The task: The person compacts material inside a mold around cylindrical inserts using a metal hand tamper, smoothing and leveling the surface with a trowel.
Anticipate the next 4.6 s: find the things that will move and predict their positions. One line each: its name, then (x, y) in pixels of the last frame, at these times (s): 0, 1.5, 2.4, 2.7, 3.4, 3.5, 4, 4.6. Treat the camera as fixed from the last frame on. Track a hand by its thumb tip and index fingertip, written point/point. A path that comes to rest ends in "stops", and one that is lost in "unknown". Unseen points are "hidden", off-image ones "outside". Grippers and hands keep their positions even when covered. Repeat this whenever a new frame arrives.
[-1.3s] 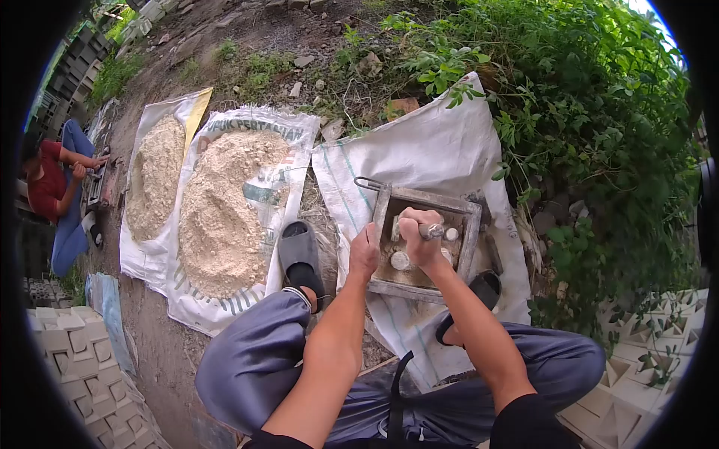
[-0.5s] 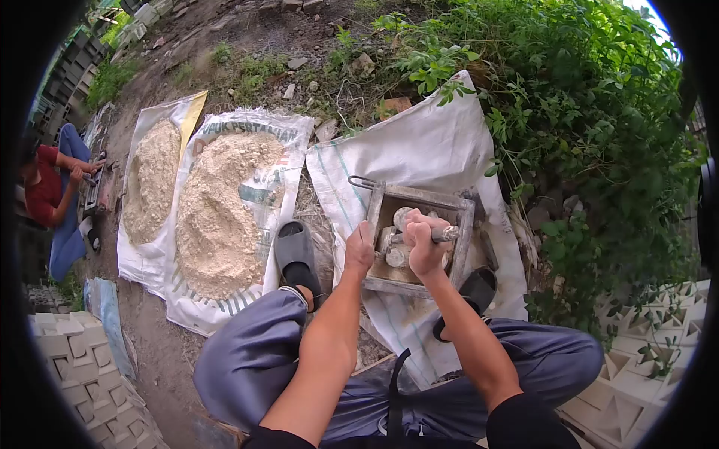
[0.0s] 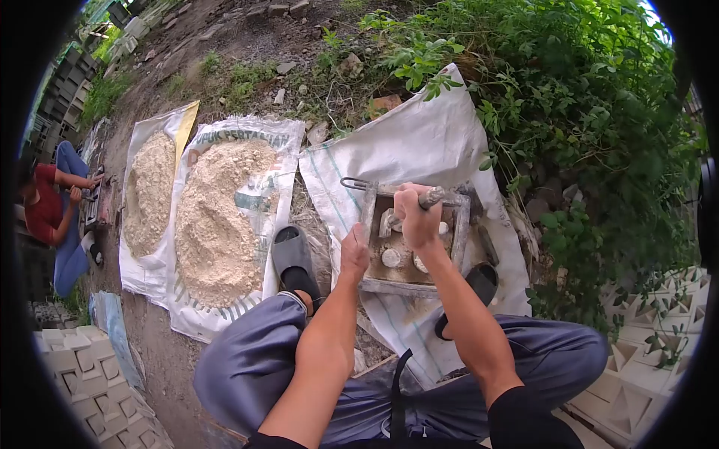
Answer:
metal hand tamper with flat head: (416, 205) (398, 236) (413, 267) (420, 261) (414, 248) (421, 228) (423, 207) (379, 194)
right hand: (399, 194)/(404, 211) (384, 220)/(389, 236) (392, 262)/(396, 274) (401, 252)/(403, 270) (397, 235)/(400, 252) (401, 220)/(404, 237) (410, 195)/(419, 214) (364, 188)/(373, 197)

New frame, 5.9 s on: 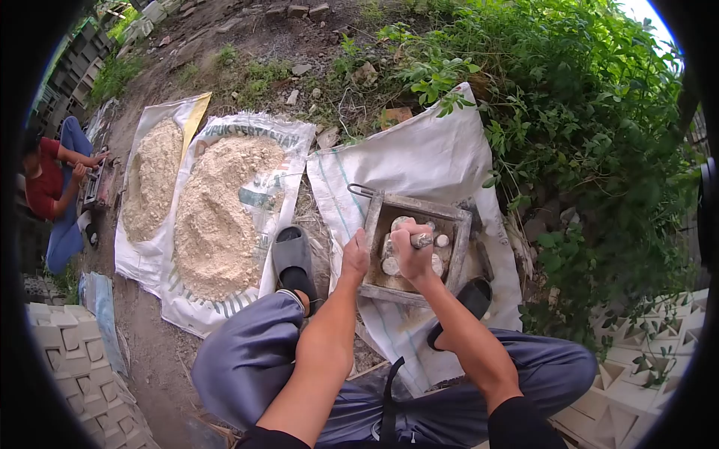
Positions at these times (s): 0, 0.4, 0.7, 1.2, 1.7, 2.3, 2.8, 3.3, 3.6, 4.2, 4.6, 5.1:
metal hand tamper with flat head: (413, 241) (413, 259) (404, 279) (412, 281) (408, 272) (416, 243) (416, 207) (422, 206) (424, 215) (412, 217) (424, 202) (469, 200)
right hand: (395, 235)/(401, 246) (395, 248)/(401, 262) (384, 270)/(389, 280) (393, 275)/(397, 285) (389, 266)/(395, 276) (395, 230)/(397, 242) (404, 190)/(409, 213) (404, 196)/(408, 207) (408, 204)/(414, 217) (396, 205)/(403, 217) (406, 188)/(412, 207) (495, 159)/(492, 180)

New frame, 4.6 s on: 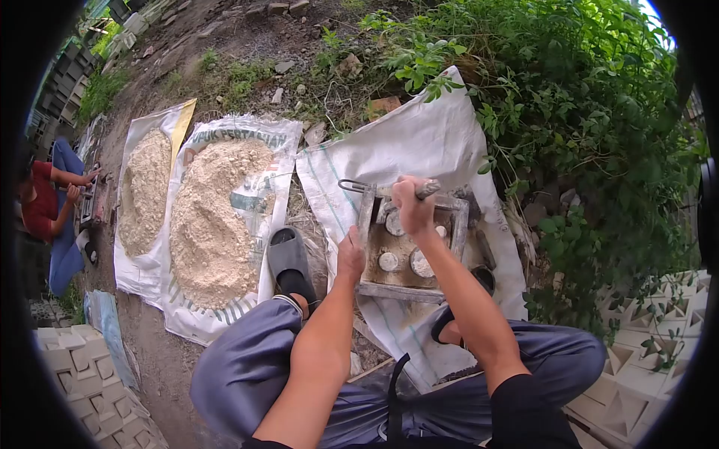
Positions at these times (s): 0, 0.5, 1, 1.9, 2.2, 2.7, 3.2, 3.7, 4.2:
metal hand tamper with flat head: (416, 195) (462, 191) (439, 203) (452, 199) (472, 206) (474, 211) (464, 217) (429, 207) (434, 185)
left hand: (353, 226)/(358, 231) (355, 227)/(359, 232) (353, 226)/(359, 230) (356, 227)/(362, 232) (368, 229)/(359, 222) stops
right hand: (396, 182)/(403, 202) (488, 145)/(487, 168) (424, 176)/(423, 199) (446, 178)/(454, 202) (466, 187)/(468, 207) (469, 196)/(472, 214) (458, 208)/(463, 217) (424, 195)/(429, 209) (430, 157)/(441, 183)

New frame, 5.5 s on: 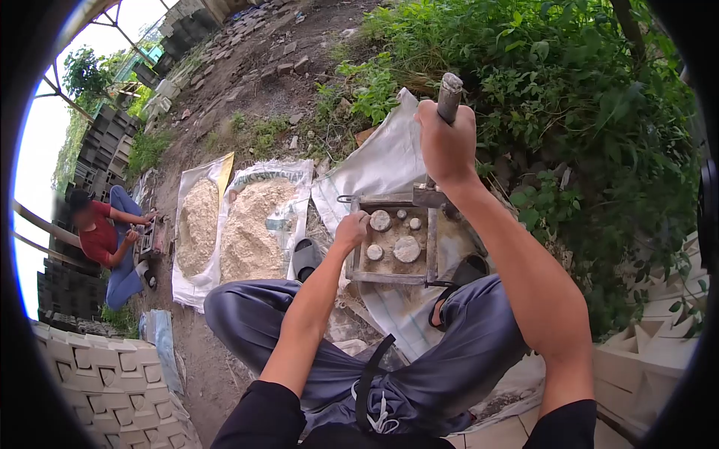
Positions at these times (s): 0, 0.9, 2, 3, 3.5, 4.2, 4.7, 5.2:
metal hand tamper with flat head: (439, 146) (410, 137) (407, 139) (395, 139) (404, 142) (405, 140) (415, 143) (345, 198)
left hand: (369, 217)/(369, 218) (376, 217)/(368, 222) (372, 245)/(366, 251) (376, 231)/(365, 235) (376, 216)/(369, 219) (382, 240)/(369, 238) (375, 215)/(372, 212) (370, 189)/(382, 207)
right hand: (421, 105)/(424, 137) (387, 104)/(391, 130) (384, 107)/(388, 131) (371, 114)/(378, 136) (383, 116)/(391, 137) (387, 112)/(393, 134) (397, 117)/(400, 133) (329, 195)/(344, 196)

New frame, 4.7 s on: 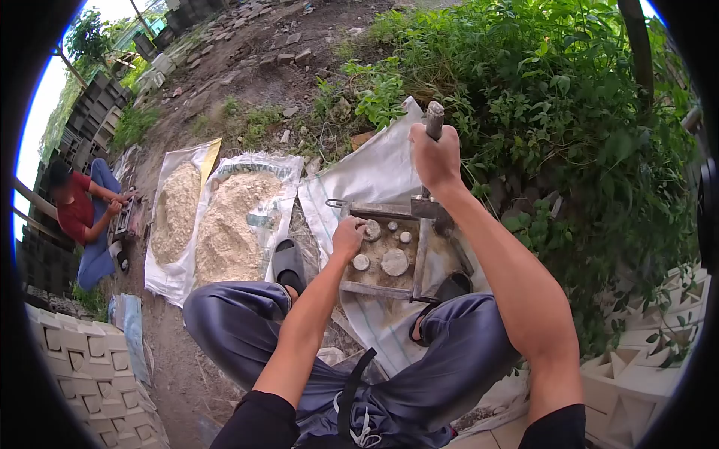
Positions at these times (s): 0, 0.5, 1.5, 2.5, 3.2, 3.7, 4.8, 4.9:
metal hand tamper with flat head: (430, 161) (355, 213) (386, 253) (400, 251) (388, 255) (385, 235) (443, 199) (448, 200)
left hand: (366, 224)/(363, 221) (371, 201)/(381, 221) (334, 218)/(330, 223) (334, 246)/(336, 252) (334, 245)/(338, 253) (335, 246)/(333, 245) (423, 251)/(415, 228) (429, 245)/(416, 226)
right hand: (415, 130)/(416, 148) (337, 207)/(353, 210) (383, 255)/(389, 262) (399, 257)/(407, 261) (388, 261)/(398, 259) (383, 240)/(396, 241) (427, 187)/(435, 205) (429, 192)/(440, 204)

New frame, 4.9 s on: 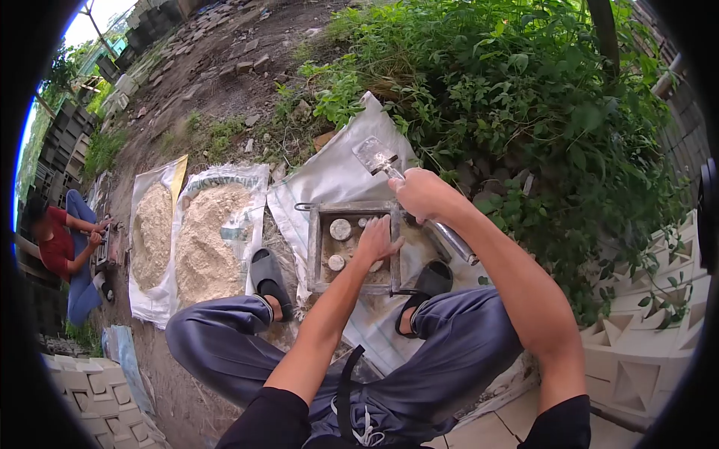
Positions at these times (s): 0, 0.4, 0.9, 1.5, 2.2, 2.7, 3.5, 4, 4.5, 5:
metal hand tamper with flat head: (411, 191) (413, 193) (401, 193) (411, 200) (401, 198) (399, 197) (398, 197) (406, 188) stops
left hand: (401, 238)/(386, 220) (389, 251)/(383, 235) (356, 269)/(352, 248) (384, 256)/(385, 246) (353, 256)/(349, 257) (353, 262)/(351, 256) (348, 247)/(351, 237) (349, 235)/(350, 229) (369, 233)/(379, 224) (367, 232)/(370, 231)
right hand: (390, 185)/(404, 196) (393, 185)/(415, 201) (389, 191)/(397, 202) (399, 199)/(405, 207) (387, 192)/(399, 207) (383, 189)/(399, 208) (402, 211)/(400, 208) (385, 192)/(407, 196) (388, 194)/(412, 201) (394, 191)/(417, 200)

